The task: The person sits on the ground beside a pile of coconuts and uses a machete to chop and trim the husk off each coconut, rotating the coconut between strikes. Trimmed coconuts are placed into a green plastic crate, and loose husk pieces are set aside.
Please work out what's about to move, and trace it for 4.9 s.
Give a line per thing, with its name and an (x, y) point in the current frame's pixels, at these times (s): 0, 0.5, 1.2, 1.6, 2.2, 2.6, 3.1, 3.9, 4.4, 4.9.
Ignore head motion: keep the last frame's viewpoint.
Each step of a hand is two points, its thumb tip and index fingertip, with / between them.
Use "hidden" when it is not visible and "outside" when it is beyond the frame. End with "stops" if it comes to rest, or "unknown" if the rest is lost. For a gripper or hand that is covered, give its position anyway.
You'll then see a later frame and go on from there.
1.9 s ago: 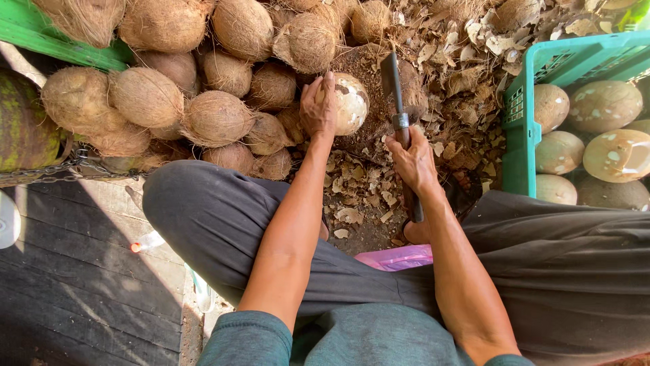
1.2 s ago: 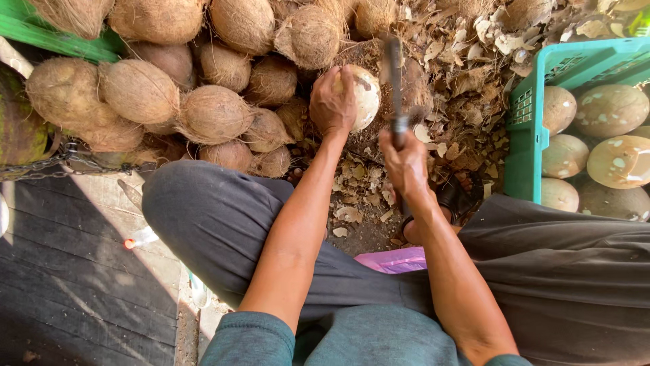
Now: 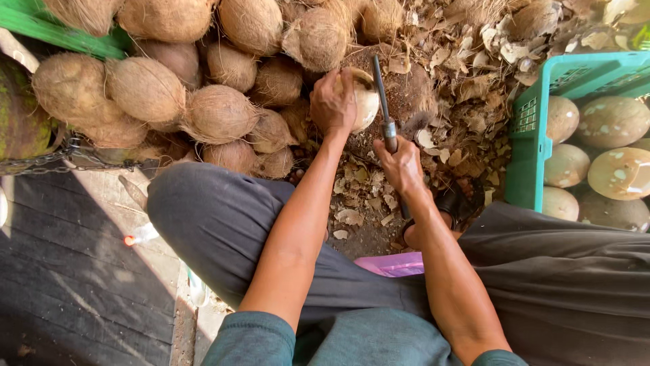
pale peeled coconut: (352, 100) (351, 101) (349, 99) (346, 102) (341, 101) (340, 102) (344, 107) stops
machete with wooden handle: (390, 130) (393, 132) (404, 119) (394, 125) (386, 132) (379, 139) (415, 120) (387, 139) (411, 121) (409, 119)
left hand: (345, 69)/(337, 70) (346, 68)/(337, 69) (342, 66)/(332, 71) (343, 70)/(332, 73) (356, 79)/(329, 71) (357, 88)/(334, 76) (345, 77)/(329, 82) (350, 84)/(324, 78) (358, 79)/(338, 71) (356, 84)/(337, 75)
right hand: (381, 136)/(386, 153) (382, 145)/(386, 154) (383, 130)/(393, 149) (380, 140)/(389, 154) (369, 147)/(376, 158) (364, 155)/(369, 160) (390, 134)/(396, 146) (377, 155)/(384, 165) (387, 140)/(395, 151) (386, 137)/(392, 151)

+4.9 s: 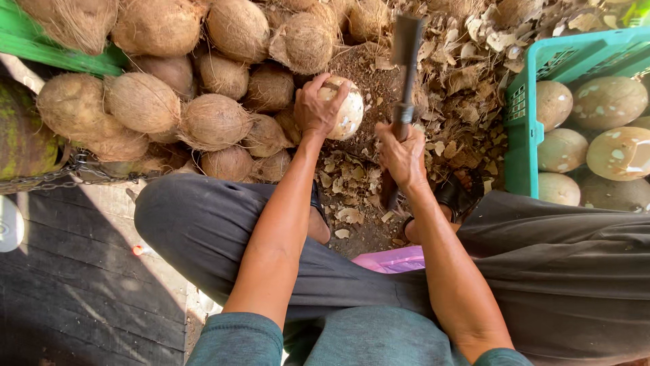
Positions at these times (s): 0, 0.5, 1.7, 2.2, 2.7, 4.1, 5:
pale peeled coconut: (336, 108) (333, 107) (346, 106) (350, 106) (349, 106) (340, 114) (341, 108)
machete with wooden handle: (403, 114) (396, 118) (386, 134) (400, 132) (384, 132) (387, 127) (394, 125)
left hand: (348, 83)/(330, 77) (357, 107)/(327, 58) (342, 73)/(333, 86) (343, 76)/(335, 91) (340, 75)/(333, 86) (343, 88)/(317, 83) (335, 76)/(323, 80)
right hand: (381, 134)/(388, 147) (378, 135)/(386, 145) (384, 142)/(391, 158) (394, 146)/(397, 158) (381, 142)/(386, 158) (382, 148)/(386, 156) (384, 142)/(393, 153)

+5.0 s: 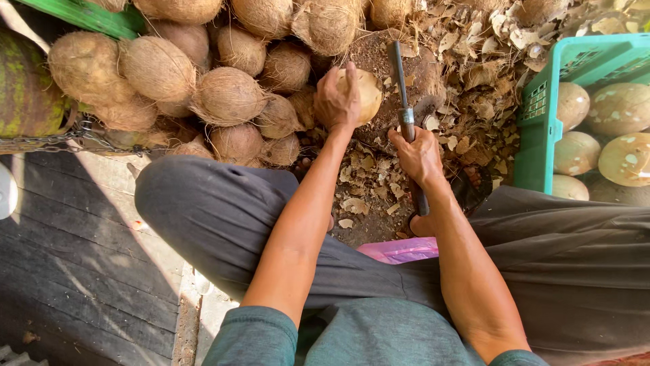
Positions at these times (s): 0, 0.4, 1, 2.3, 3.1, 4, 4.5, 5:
machete with wooden handle: (406, 118) (396, 122) (404, 123) (390, 125) (401, 120) (396, 124) (386, 125) (392, 127)
left hand: (351, 64)/(337, 68) (362, 64)/(354, 72) (359, 67)/(353, 78) (351, 70)/(333, 66) (355, 69)/(332, 71) (355, 70)/(333, 67) (342, 63)/(337, 75) (345, 66)/(339, 72)
right hand: (395, 135)/(403, 147) (390, 135)/(396, 152) (396, 134)/(402, 147) (378, 141)/(388, 153) (384, 134)/(393, 148) (380, 141)/(386, 153) (375, 141)/(384, 154) (384, 145)/(389, 154)

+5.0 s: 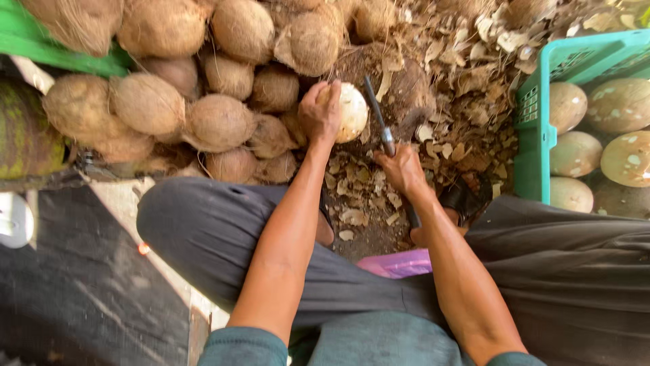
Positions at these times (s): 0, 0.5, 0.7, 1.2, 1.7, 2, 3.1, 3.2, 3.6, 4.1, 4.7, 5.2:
machete with wooden handle: (387, 136) (380, 134) (391, 128) (403, 122) (398, 117) (385, 136) (401, 117) (409, 113) (384, 133) (408, 118) (390, 131) (385, 136)
left hand: (336, 80)/(330, 85) (338, 80)/(330, 84) (341, 86)/(334, 84) (342, 86)/(340, 87) (340, 85)/(338, 87) (342, 83)/(337, 83) (344, 89)/(339, 87) (345, 90)/(338, 87) (345, 89)/(338, 87) (338, 75)/(331, 83) (330, 81)/(327, 95) (345, 81)/(328, 96)
right hand: (380, 154)/(386, 164) (368, 152)/(375, 164) (377, 153)/(384, 161) (385, 143)/(390, 152) (380, 141)/(387, 152) (373, 154)/(379, 163) (379, 137)/(391, 150) (379, 133)/(387, 145) (372, 155)/(383, 161) (385, 130)/(394, 147) (372, 143)/(382, 159) (372, 155)/(388, 165)

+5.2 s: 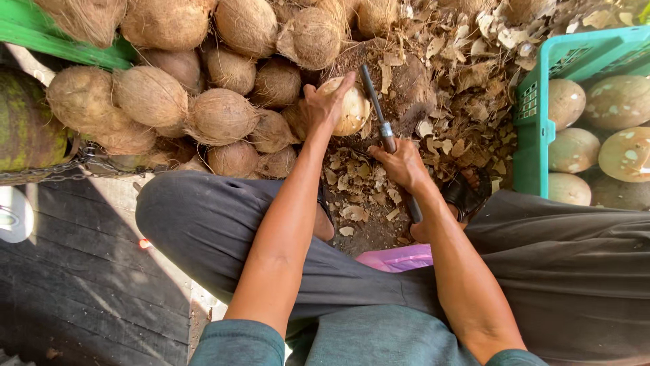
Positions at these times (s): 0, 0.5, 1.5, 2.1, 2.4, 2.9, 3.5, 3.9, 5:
machete with wooden handle: (386, 131) (406, 109) (385, 130) (394, 124) (396, 120) (405, 116) (381, 130) (404, 114) (405, 116)
left hand: (347, 76)/(329, 91) (369, 121)/(341, 60) (343, 70)/(329, 72) (343, 73)/(337, 84) (345, 71)/(332, 71) (344, 66)/(330, 72) (345, 76)/(331, 74) (355, 82)/(339, 71) (350, 80)/(339, 75)
right hand: (373, 150)/(388, 160) (385, 128)/(394, 140) (375, 140)/(384, 154) (376, 134)/(385, 151) (379, 129)/(386, 148) (382, 129)/(386, 142) (372, 141)/(381, 155) (379, 131)/(384, 143) (380, 131)/(390, 145)

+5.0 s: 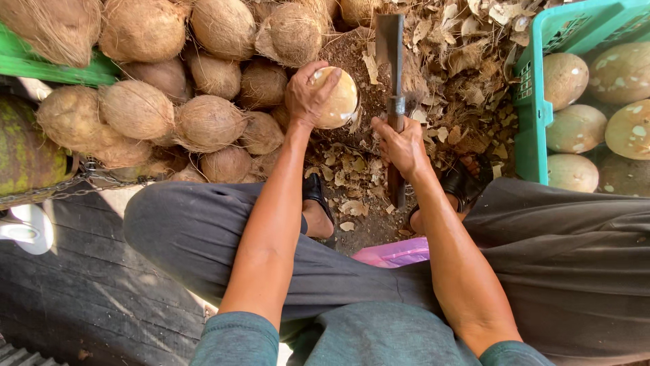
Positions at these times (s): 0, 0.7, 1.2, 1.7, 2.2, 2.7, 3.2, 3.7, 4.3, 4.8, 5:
machete with wooden handle: (397, 106) (366, 123) (380, 116) (376, 111) (366, 116) (367, 122) (392, 104) (382, 120) (377, 120) (376, 119) (372, 123)
left hand: (338, 72)/(329, 68) (336, 76)/(319, 68) (345, 75)/(328, 61) (325, 74)/(317, 67) (323, 78)/(315, 68) (331, 82)/(321, 72) (319, 70)/(311, 75) (319, 64)/(323, 72) (314, 67)/(318, 74) (335, 84)/(313, 66) (325, 67)/(308, 69)
right hand: (373, 123)/(384, 136) (358, 137)/(365, 148) (362, 131)/(372, 142) (359, 125)/(373, 140) (353, 137)/(363, 147) (356, 142)/(362, 148) (374, 119)/(392, 138) (370, 131)/(377, 147) (363, 130)/(372, 147) (360, 138)/(367, 146) (360, 137)/(370, 147)

